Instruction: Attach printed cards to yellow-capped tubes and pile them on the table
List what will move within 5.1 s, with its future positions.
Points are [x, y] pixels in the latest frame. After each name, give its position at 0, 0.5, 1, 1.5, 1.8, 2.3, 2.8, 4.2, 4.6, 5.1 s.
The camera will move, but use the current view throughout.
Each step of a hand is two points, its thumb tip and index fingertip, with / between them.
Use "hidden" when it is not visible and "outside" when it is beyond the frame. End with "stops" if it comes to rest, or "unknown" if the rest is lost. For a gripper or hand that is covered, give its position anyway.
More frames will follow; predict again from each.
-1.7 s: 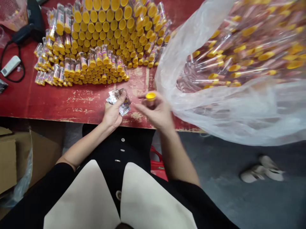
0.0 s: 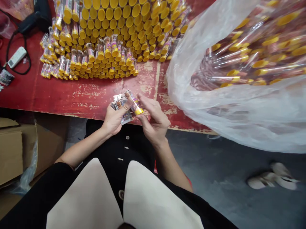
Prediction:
stack of printed cards: [121, 108] [115, 107] [102, 93] [89, 79] [120, 99] [115, 101] [113, 100] [120, 113] [67, 78] [64, 67]
yellow-capped clear tube: [134, 104] [125, 102] hidden hidden hidden hidden hidden hidden hidden hidden
yellow-capped clear tube: hidden hidden hidden hidden [171, 97] [142, 103] [143, 104] [132, 107] [77, 76] hidden
left hand: [133, 97]/[128, 97] [128, 100]/[121, 92] unknown
right hand: [137, 116]/[142, 101] [133, 111]/[131, 104] [125, 98]/[123, 85] [226, 44]/[237, 55] [159, 91]/[165, 88] [129, 98]/[130, 100] [135, 108]/[137, 94] [140, 115]/[143, 111] [142, 114]/[145, 107] [238, 65]/[229, 60]

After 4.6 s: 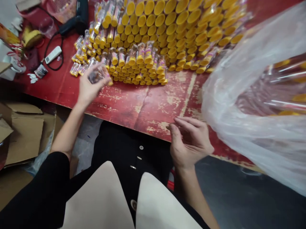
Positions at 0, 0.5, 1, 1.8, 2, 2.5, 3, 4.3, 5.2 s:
stack of printed cards: [96, 76] [96, 65] [145, 108] [142, 113] [144, 114] [145, 119] [148, 119] [145, 122] [148, 125]
yellow-capped clear tube: hidden outside [191, 117] [199, 123] [192, 121] [177, 126] [167, 125] [170, 134] [163, 118]
left hand: [114, 78]/[104, 65] [107, 48]/[108, 53] [154, 94]/[153, 93] [153, 102]/[146, 101] [156, 105]/[148, 101] [160, 109]/[153, 104] [169, 116]/[158, 112] [152, 102]/[159, 109] [167, 115]/[158, 119]
right hand: [169, 126]/[175, 119] outside [190, 109]/[192, 108] [205, 124]/[203, 109] [198, 126]/[205, 113] [175, 137]/[187, 127] [169, 140]/[177, 132] [177, 137]/[175, 129] [166, 138]/[171, 124]

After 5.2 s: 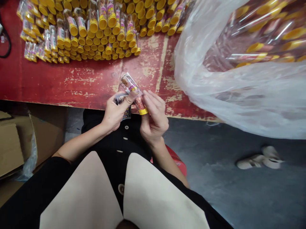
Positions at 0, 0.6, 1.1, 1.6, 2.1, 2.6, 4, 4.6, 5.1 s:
stack of printed cards: [123, 105] [121, 103] [119, 104] [93, 102] [95, 92] [209, 52] [158, 90] [150, 92] [144, 95]
yellow-capped clear tube: [135, 95] [135, 97] [130, 94] [82, 16] hidden hidden hidden hidden hidden
yellow-capped clear tube: hidden hidden hidden hidden [263, 39] [263, 45] [228, 102] [177, 87] [168, 86]
left hand: [138, 90]/[131, 96] [136, 91]/[131, 92] [133, 90]/[129, 92] [94, 92]/[92, 88] [95, 78]/[97, 80] [287, 7]/[207, 37] [186, 64]/[174, 82] [183, 79]/[167, 84] [178, 91]/[163, 74]
right hand: [141, 114]/[143, 99] [144, 107]/[144, 95] [139, 101]/[137, 96] [89, 20]/[86, 6] [260, 29]/[247, 31] [277, 24]/[245, 30] [213, 103]/[223, 94] [176, 112]/[198, 83] [176, 103]/[188, 91]

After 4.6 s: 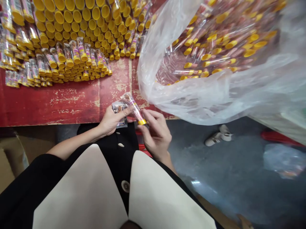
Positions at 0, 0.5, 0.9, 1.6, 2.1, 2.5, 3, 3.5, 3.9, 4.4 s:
stack of printed cards: [120, 113] [116, 117] [112, 116] [5, 64] [109, 89] [117, 86] [125, 93] [123, 98] [120, 99] [121, 101]
yellow-capped clear tube: [136, 109] [129, 110] [122, 106] hidden hidden hidden hidden hidden hidden hidden
yellow-capped clear tube: hidden hidden hidden [205, 64] [167, 71] [140, 80] [178, 86] [159, 97] [150, 102] [156, 102]
left hand: [136, 107]/[131, 105] [134, 116]/[127, 99] [131, 118]/[121, 98] [10, 52]/[7, 45] [117, 71]/[116, 74] [127, 71]/[121, 72] [135, 72]/[130, 81] [133, 80]/[126, 84] [130, 82]/[124, 90] [129, 83]/[125, 88]
right hand: [139, 126]/[145, 109] [137, 121]/[139, 115] [131, 117]/[133, 110] [197, 61]/[190, 65] [162, 69]/[159, 68] [132, 73]/[130, 76] [168, 86]/[158, 82] [161, 98]/[162, 88] [156, 89]/[145, 94] [159, 96]/[156, 94]

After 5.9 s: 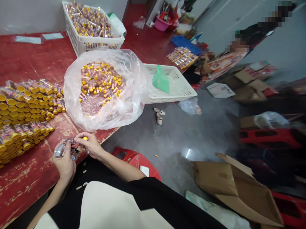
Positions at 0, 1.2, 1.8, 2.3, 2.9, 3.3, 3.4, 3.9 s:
stack of printed cards: [66, 150] [67, 155] [65, 158] [61, 163] [43, 174] [54, 162] [58, 157] [56, 152]
yellow-capped clear tube: [86, 142] [87, 141] [77, 147] [65, 150] outside hidden hidden hidden
left hand: [70, 141]/[65, 140] [64, 141]/[66, 144] [69, 146]/[67, 144] [71, 153]/[60, 140] [38, 168]/[32, 165] [55, 150]/[53, 149] [58, 145]/[57, 145] [63, 138]/[60, 137]
right hand: [74, 140]/[77, 139] [87, 141]/[90, 134] [86, 151]/[80, 143] [74, 153]/[69, 150] [5, 148]/[0, 146] [98, 107]/[99, 109] [99, 106]/[100, 108] [64, 139]/[67, 139]

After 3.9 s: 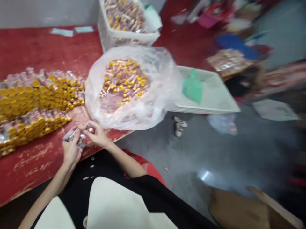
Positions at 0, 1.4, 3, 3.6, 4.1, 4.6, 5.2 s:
stack of printed cards: [75, 139] [77, 141] [64, 147] [77, 141] [78, 138] [75, 139] [73, 141]
yellow-capped clear tube: [90, 130] [95, 138] [22, 121] stops
yellow-capped clear tube: hidden hidden hidden [109, 98] [114, 113] [97, 135] [96, 138]
left hand: [83, 127]/[79, 125] [77, 131]/[82, 135] [65, 135]/[66, 139] [78, 132]/[77, 137] [78, 130]/[79, 134] [81, 132]/[81, 133] [75, 129]/[75, 134]
right hand: [83, 129]/[85, 129] [96, 141]/[92, 134] [117, 101]/[114, 100] [107, 101]/[108, 100] [110, 118]/[111, 113] [85, 137]/[87, 132] [93, 143]/[95, 134]

